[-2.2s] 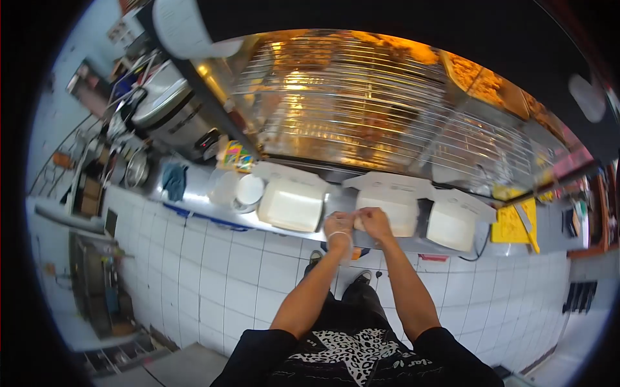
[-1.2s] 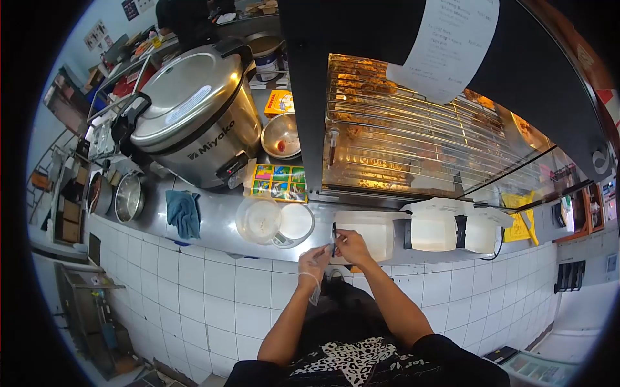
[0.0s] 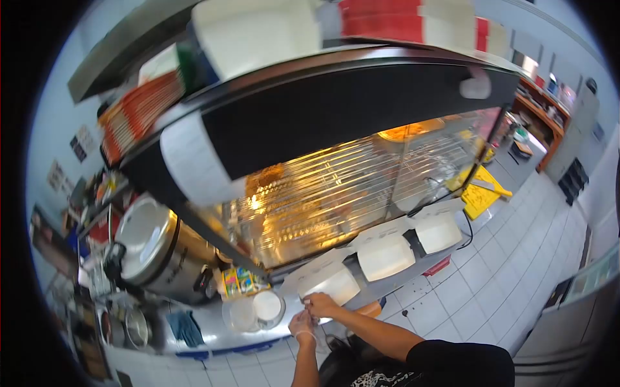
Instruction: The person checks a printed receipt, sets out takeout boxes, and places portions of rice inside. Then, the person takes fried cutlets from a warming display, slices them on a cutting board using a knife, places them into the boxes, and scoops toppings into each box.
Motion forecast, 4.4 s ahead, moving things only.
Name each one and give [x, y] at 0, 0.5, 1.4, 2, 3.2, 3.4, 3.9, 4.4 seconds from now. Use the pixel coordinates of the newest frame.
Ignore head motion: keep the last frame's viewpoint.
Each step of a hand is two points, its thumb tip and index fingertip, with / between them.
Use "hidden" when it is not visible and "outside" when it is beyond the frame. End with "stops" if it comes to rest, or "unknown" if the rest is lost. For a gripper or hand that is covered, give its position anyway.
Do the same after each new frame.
left hand: [307, 309]/[306, 311] [269, 346]/[276, 343] outside [174, 386]/outside [197, 338]/[194, 332] [197, 338]/[194, 332] [196, 341]/[193, 334] [204, 362]/[208, 357]
right hand: [308, 306]/[305, 300] [273, 348]/[268, 340] [176, 370]/[178, 368] [167, 349]/[167, 343] [169, 352]/[167, 348] [170, 352]/[168, 348] [168, 351]/[167, 348] [163, 353]/[163, 350]

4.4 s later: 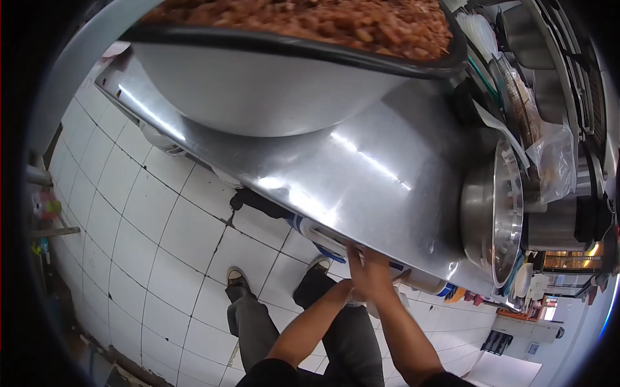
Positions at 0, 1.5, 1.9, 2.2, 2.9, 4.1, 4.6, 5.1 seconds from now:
wrapped rice portion: hidden [500, 341] [536, 297] [529, 291] stops
wrapped rice portion: hidden [430, 377] [511, 355] [532, 328] [527, 292] hidden [526, 294] [526, 294]
wrapped rice portion: hidden [430, 377] [507, 356] [529, 329] [532, 303] [526, 301] stops
blue cooler lid: [334, 244] [378, 261] [378, 261] hidden hidden hidden hidden hidden
sliding glass display door: [561, 269] [561, 269] [561, 269] [561, 269] [561, 269] [552, 264] [546, 261] [546, 261]
left hand: [378, 287]/[369, 272] [446, 380]/[426, 363] [520, 355]/[506, 348] [539, 327]/[528, 321] [528, 294]/[527, 286] [578, 248]/[579, 242] [579, 233]/[579, 227] [585, 232]/[585, 226]
right hand: [358, 255]/[356, 244] [502, 343]/[496, 341] [536, 297]/[532, 300] [529, 289]/[526, 291] [533, 301]/[534, 303] [561, 296]/[566, 289] [543, 313]/[546, 308] [543, 310]/[545, 306]

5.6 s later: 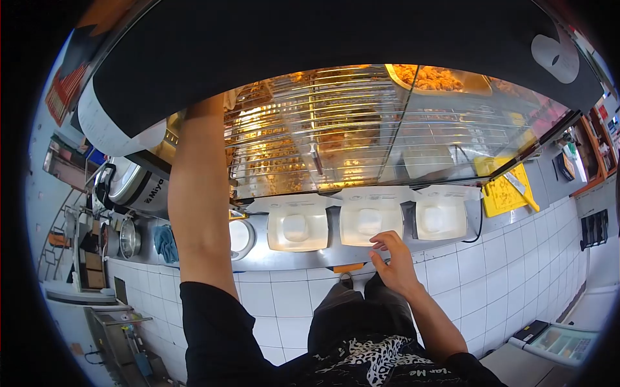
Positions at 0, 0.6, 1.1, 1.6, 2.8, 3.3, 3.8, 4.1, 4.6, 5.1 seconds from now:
sliding glass display door: [373, 131] [373, 131] [373, 131] [373, 131] [373, 131] [373, 131] [384, 124] [342, 126] [289, 137] [481, 135]
round fried cutlet: hidden [208, 127] [327, 267] [503, 194] [504, 186] stops
long fried cutlet: hidden [226, 132] [358, 263] [509, 185] [505, 179] stops
golden fried chicken piece: hidden hidden hidden hidden hidden hidden [213, 118] [227, 336] [254, 361] [500, 231]
yellow-handled knife: [519, 189] [519, 189] [519, 189] [516, 183] [523, 194] [523, 194] [523, 194] [523, 194] [523, 194] [531, 181]
left hand: [225, 48]/[223, 46] [185, 136]/[200, 121] [318, 264]/[317, 242] [505, 185]/[495, 184] [218, 104]/[206, 96] [225, 74]/[216, 66] [201, 124]/[198, 108] [224, 349]/[216, 321] [258, 365]/[247, 339] [502, 235]/[491, 214]
right hand: [373, 255]/[373, 241] [352, 253]/[352, 241] [474, 232]/[479, 225] [533, 204]/[533, 195] [518, 233]/[524, 227] [486, 256]/[491, 247] [337, 198]/[336, 163] [279, 206]/[274, 160] [228, 221]/[214, 187] [531, 205]/[535, 199]

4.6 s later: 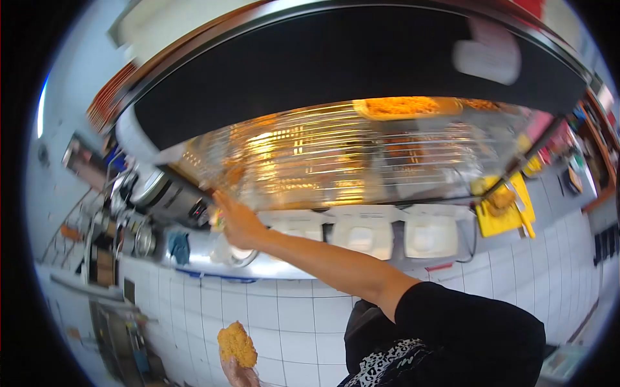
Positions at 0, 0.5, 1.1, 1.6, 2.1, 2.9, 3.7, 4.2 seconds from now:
sliding glass display door: [286, 160] [448, 153] hidden hidden hidden hidden hidden hidden
long fried cutlet: [502, 196] [502, 196] [502, 196] [506, 196] [513, 168] [500, 154] stops
golden fried chicken piece: [236, 345] [482, 248] [484, 141] stops
yellow-handled knife: [521, 211] [529, 198] [529, 196] [530, 194] [535, 181] [528, 184] [514, 200] [512, 195]
left hand: [238, 348]/[234, 326] [484, 251]/[474, 231] [485, 141]/[473, 135] [510, 203]/[505, 190] [517, 168]/[513, 164] [513, 186]/[504, 169] [501, 179]/[491, 167] [498, 175]/[489, 165]
right hand: [231, 225]/[222, 197] [528, 223]/[532, 216] [536, 224]/[537, 218] [536, 218]/[536, 220] [545, 203]/[546, 204] [540, 203]/[539, 204] [527, 204]/[526, 202] [526, 198]/[523, 196]

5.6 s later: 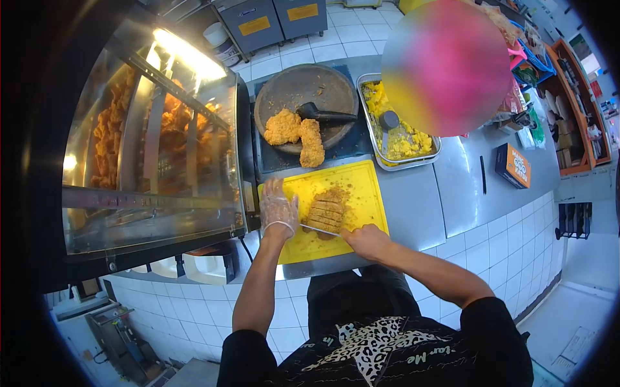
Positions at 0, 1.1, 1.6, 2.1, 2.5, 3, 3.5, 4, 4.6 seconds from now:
round fried cutlet: [326, 213] [326, 213] [326, 213] [331, 216] [327, 212] [318, 211] [212, 256] [218, 263] [218, 263]
long fried cutlet: [311, 143] [311, 143] [311, 143] [311, 143] [311, 143] [311, 143] [311, 143] [310, 138] [322, 215]
yellow-handled knife: [323, 230] [368, 237] [328, 234] [392, 238] [391, 254] [362, 229] [352, 232] [388, 229] [351, 212]
left hand: [293, 196]/[278, 177] [307, 222]/[305, 194] [305, 201]/[288, 179] [320, 239]/[327, 200] [331, 228]/[328, 211] [311, 227]/[309, 209] [212, 267]/[198, 261] [318, 160]/[292, 146] [327, 224]/[308, 207]
right hand: [353, 242]/[351, 235] [386, 264]/[391, 263] [357, 245]/[354, 240] [393, 259]/[394, 260] [389, 281]/[389, 286] [370, 256]/[375, 263] [362, 259]/[364, 262] [389, 258]/[392, 266] [372, 245]/[376, 243]

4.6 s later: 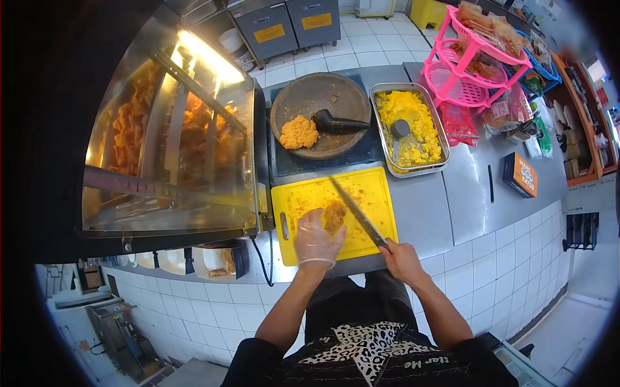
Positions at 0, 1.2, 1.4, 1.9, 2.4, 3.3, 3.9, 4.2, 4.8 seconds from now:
long fried cutlet: [333, 218] [339, 218] [339, 218] [339, 218] [339, 218] [339, 218] [339, 218] [342, 206] [328, 218]
yellow-handled knife: [361, 216] [343, 218] [344, 212] [348, 200] [348, 198] [338, 239] [338, 240] [386, 237] [388, 257]
left hand: [338, 226]/[321, 209] [318, 177]/[310, 170] [317, 172]/[310, 168] [318, 165]/[315, 167] [317, 170]/[314, 172] [306, 205]/[290, 188] [318, 230]/[292, 211] [343, 251]/[350, 199] [343, 229]/[340, 213]
right hand: [381, 248]/[385, 247] [368, 226]/[366, 222] [371, 220]/[369, 216] [375, 208]/[373, 206] [375, 202]/[372, 199] [365, 250]/[364, 247] [361, 252]/[364, 249] [394, 271]/[397, 272] [390, 286]/[392, 292]

